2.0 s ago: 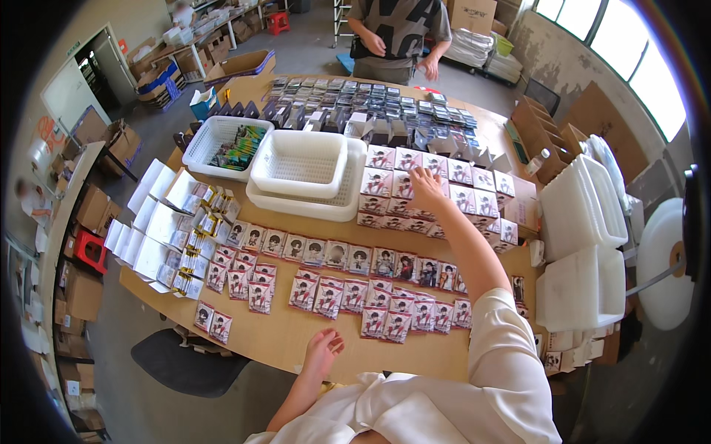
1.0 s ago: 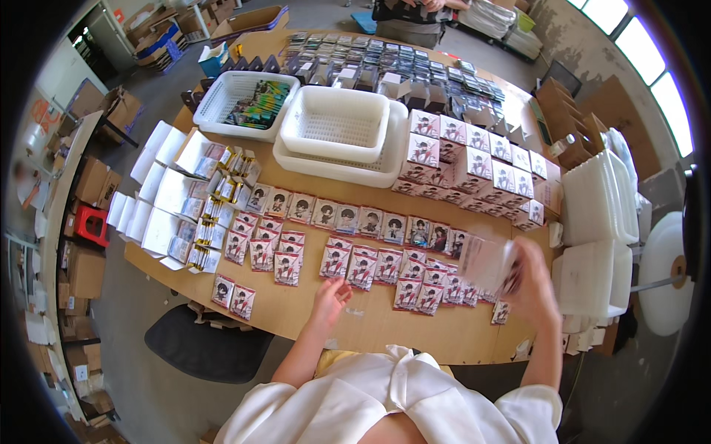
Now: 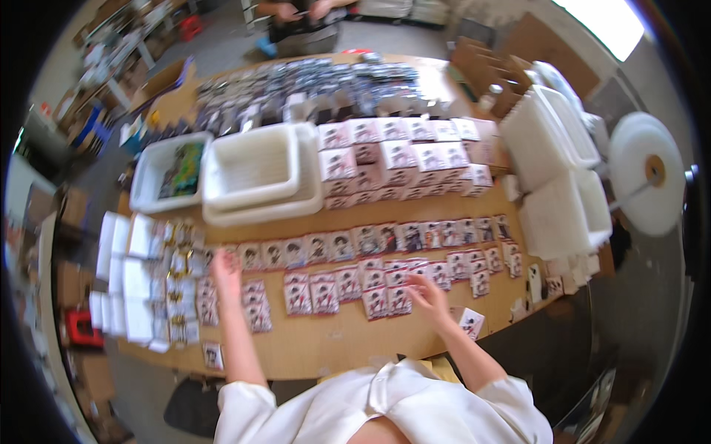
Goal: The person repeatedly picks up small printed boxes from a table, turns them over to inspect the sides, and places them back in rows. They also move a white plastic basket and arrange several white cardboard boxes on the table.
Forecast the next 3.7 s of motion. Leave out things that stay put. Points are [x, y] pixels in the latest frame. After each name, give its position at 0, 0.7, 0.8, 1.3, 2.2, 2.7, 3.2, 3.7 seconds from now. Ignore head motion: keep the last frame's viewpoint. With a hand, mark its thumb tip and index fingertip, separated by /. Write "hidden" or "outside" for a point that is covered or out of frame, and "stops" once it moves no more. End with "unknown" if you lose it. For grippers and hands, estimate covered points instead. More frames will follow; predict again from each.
stack of empty white plastic baskets: [261, 172] [265, 177] [263, 178] [252, 182] [488, 160] [638, 187] [613, 191] [601, 187]
left hand: [215, 252]/[220, 254] [216, 218]/[219, 217] [217, 219]/[220, 216] [200, 233]/[207, 226] [342, 215]/[342, 184] [628, 198]/[618, 189] [610, 214]/[599, 210] [605, 218]/[600, 221]
right hand: [401, 290]/[404, 275] [309, 203]/[310, 205] [308, 204]/[309, 203] [297, 210]/[307, 209] [565, 217]/[543, 207] [661, 218]/[652, 206] [631, 213]/[625, 205] [620, 208]/[612, 202]

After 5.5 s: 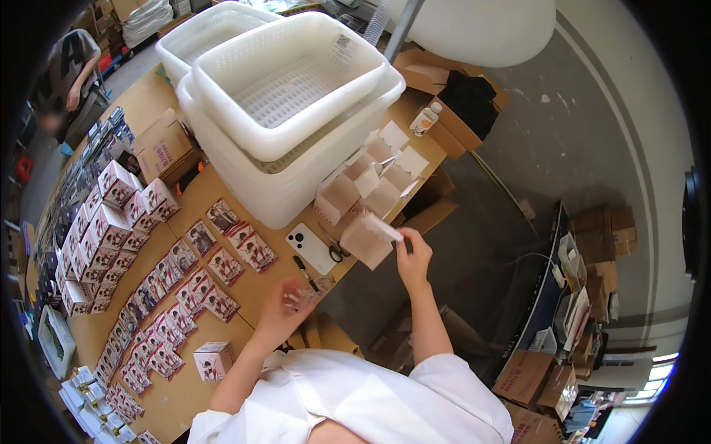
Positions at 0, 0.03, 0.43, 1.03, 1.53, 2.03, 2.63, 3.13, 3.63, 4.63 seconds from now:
open white printed box: [369, 239] [372, 244] [358, 291] [326, 307] [245, 318] [95, 392] [72, 381] [80, 351] [79, 355] [71, 361]
open white printed box: [380, 198] [380, 198] [380, 198] [389, 205] [411, 228] [211, 307] [84, 363] [76, 325] [77, 344] [79, 347]
left hand: [308, 307]/[295, 280] [317, 307]/[304, 274] [344, 314]/[334, 259] [322, 331]/[302, 289] [243, 359]/[208, 312] [107, 398]/[95, 398] [79, 383]/[72, 384] [86, 362]/[74, 351] [78, 364]/[72, 357] [107, 380]/[106, 377]
right hand: [398, 236]/[399, 230] [401, 243]/[401, 238] [382, 260]/[380, 256] [385, 227]/[387, 219] [391, 245]/[396, 241] [218, 333]/[218, 322] [99, 374]/[96, 373] [90, 343]/[88, 342] [92, 359]/[88, 357] [129, 366]/[120, 359]

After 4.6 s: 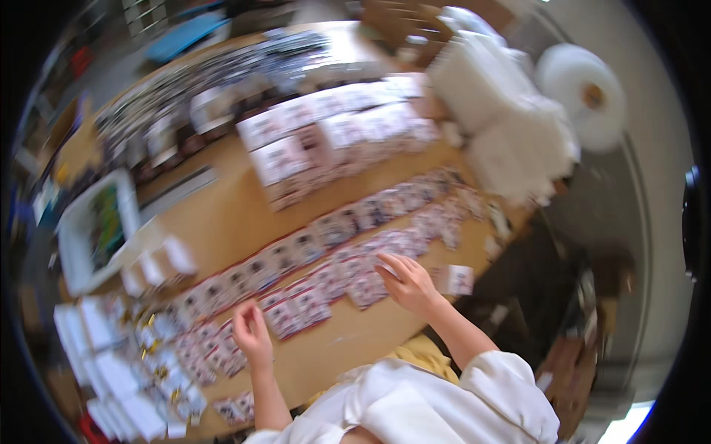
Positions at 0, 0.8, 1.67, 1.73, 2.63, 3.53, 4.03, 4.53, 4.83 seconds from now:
open white printed box: hidden [520, 202] [552, 221] [547, 221] [295, 311] [165, 261] [138, 252] stops
open white printed box: [532, 198] [532, 198] [533, 204] [524, 199] [457, 199] [258, 204] [249, 204] [240, 224] [243, 231]
left hand: [258, 312]/[254, 307] [483, 274]/[483, 267] [507, 261]/[494, 236] [502, 259]/[485, 235] [276, 296]/[232, 315] [226, 248]/[186, 265] [190, 283]/[179, 274] [187, 277]/[181, 272] [185, 282]/[175, 270]
right hand: [388, 278]/[382, 266] [509, 210]/[514, 204] [529, 211]/[536, 206] [525, 211]/[530, 205] [478, 229]/[477, 221] [267, 230]/[267, 225] [265, 206]/[259, 207] [251, 214]/[249, 218] [254, 212]/[240, 215]

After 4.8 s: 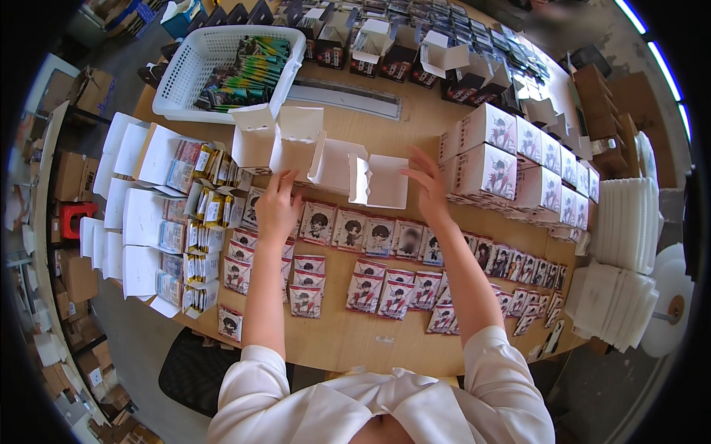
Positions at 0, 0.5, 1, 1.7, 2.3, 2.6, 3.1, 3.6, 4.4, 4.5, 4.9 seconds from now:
open white printed box: [256, 143] [256, 143] [256, 143] [251, 143] [250, 147] [246, 144] [237, 146] stops
open white printed box: [297, 147] [296, 145] [297, 150] [300, 148] [300, 148] [300, 148] [305, 145] [308, 164] [292, 150] stops
open white printed box: [383, 182] [389, 177] [400, 167] [394, 166] [398, 164] [406, 153] [402, 155] [410, 157] [388, 156] [385, 159] [388, 162]
left hand: [296, 190]/[295, 173] [301, 181]/[298, 176] [316, 185]/[320, 153] [231, 146]/[209, 138] [255, 163]/[237, 154] [245, 161]/[223, 155] [307, 172]/[307, 164] [309, 193]/[314, 188] [286, 183]/[290, 170] [284, 183]/[288, 170] [231, 202]/[217, 199]
right hand: [416, 179]/[403, 173] [399, 208]/[404, 194] [412, 197]/[415, 187] [410, 195]/[409, 187] [411, 195]/[409, 187] [418, 183]/[418, 178] [418, 184]/[417, 179] [422, 186]/[422, 181] [405, 189]/[403, 183] [400, 192]/[397, 186] [407, 198]/[406, 175]

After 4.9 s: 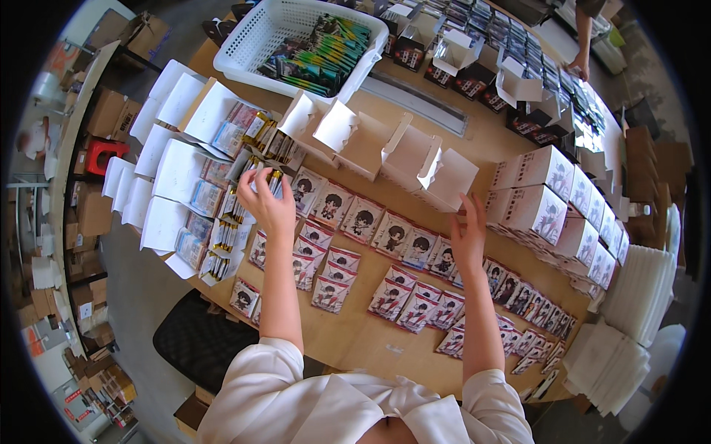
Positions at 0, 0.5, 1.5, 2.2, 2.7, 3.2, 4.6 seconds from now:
open white printed box: [450, 179] [450, 179] [446, 177] [436, 183] stops
left hand: [281, 178]/[269, 171] [273, 186]/[293, 164] [344, 159]/[350, 143] [338, 212]/[337, 208] [408, 352]/[413, 350] [445, 339]/[454, 328] [545, 423]/[567, 405]
right hand: [457, 218]/[462, 195] [456, 221]/[458, 196] [450, 211]/[450, 202] [453, 232]/[467, 208] [450, 350]/[453, 336] [539, 401]/[549, 398] [566, 425]/[563, 426]

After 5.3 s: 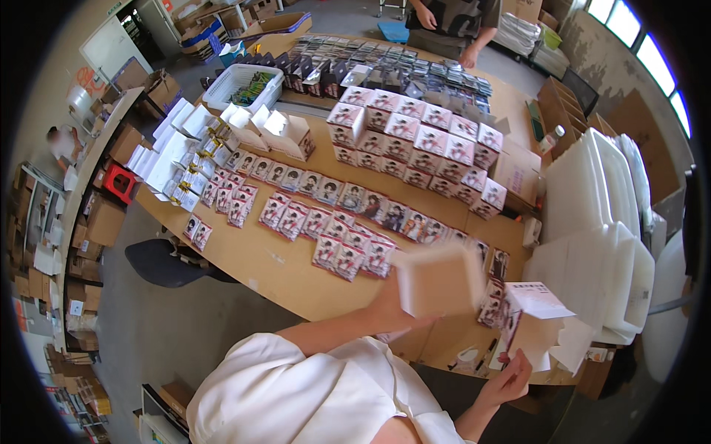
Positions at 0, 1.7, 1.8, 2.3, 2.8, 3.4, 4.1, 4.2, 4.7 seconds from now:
open white printed box: [439, 282] [325, 145] stops
open white printed box: [538, 331] [518, 327] [518, 335] [520, 372] [412, 260] [258, 224] [181, 248] [167, 242] [168, 229]
left hand: [435, 317]/[428, 268] [345, 266]/[352, 254] [346, 273]/[354, 261] [376, 296]/[385, 285] [387, 293]/[392, 226] [259, 253]/[255, 223] [196, 253]/[172, 252] [184, 245]/[159, 246] [177, 241]/[163, 231]
right hand: [513, 357]/[519, 351] [509, 350]/[512, 349] [510, 358]/[513, 356] [511, 389]/[513, 387] [437, 284]/[435, 276] [316, 241]/[309, 223] [304, 246]/[300, 235] [302, 248]/[298, 238] [304, 268]/[299, 256]

